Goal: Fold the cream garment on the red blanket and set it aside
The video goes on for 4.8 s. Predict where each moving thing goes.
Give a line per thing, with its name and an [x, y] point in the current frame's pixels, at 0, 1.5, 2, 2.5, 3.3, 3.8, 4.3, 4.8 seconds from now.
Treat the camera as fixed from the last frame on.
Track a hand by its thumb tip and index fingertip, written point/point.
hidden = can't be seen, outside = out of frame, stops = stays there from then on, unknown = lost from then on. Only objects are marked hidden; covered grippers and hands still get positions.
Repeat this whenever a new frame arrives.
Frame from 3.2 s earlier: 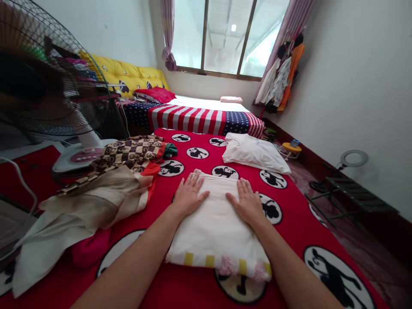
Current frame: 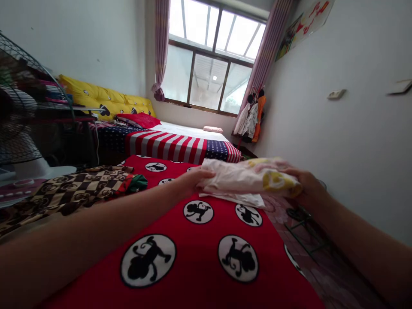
cream garment with yellow print: [248, 178] [230, 182] stops
brown checkered garment: [80, 187] [80, 187] [80, 187] [80, 187] [80, 187] [80, 187] [80, 187] [95, 180]
left hand: [216, 176]/[218, 173] [186, 281]/[194, 249] [182, 288]/[187, 259] [181, 291]/[186, 260] [175, 289]/[186, 262] [179, 298]/[187, 264] [111, 227]/[123, 208] [73, 176]/[77, 182]
right hand: [278, 164]/[272, 156] [188, 278]/[195, 243] [194, 270]/[196, 246] [195, 267]/[196, 246] stops

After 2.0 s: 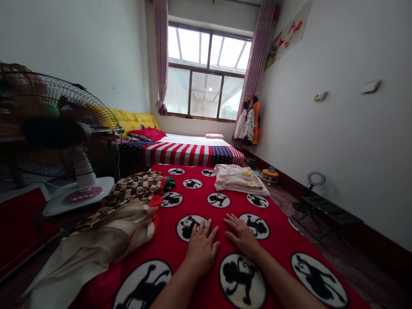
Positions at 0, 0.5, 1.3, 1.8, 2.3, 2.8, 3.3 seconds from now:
brown checkered garment: [134, 187] [134, 187] [134, 187] [134, 187] [134, 187] [145, 181] [190, 216]
left hand: [220, 242]/[219, 227] [220, 242]/[219, 228] [215, 245]/[219, 229] [220, 246]/[220, 229] [174, 202]/[177, 193] [141, 175]/[141, 180] [230, 260]/[236, 256]
right hand: [225, 232]/[223, 220] [225, 232]/[223, 221] [226, 232]/[223, 220] [225, 233]/[223, 221] [226, 234]/[223, 222] [225, 233]/[222, 221] [239, 220]/[234, 214]

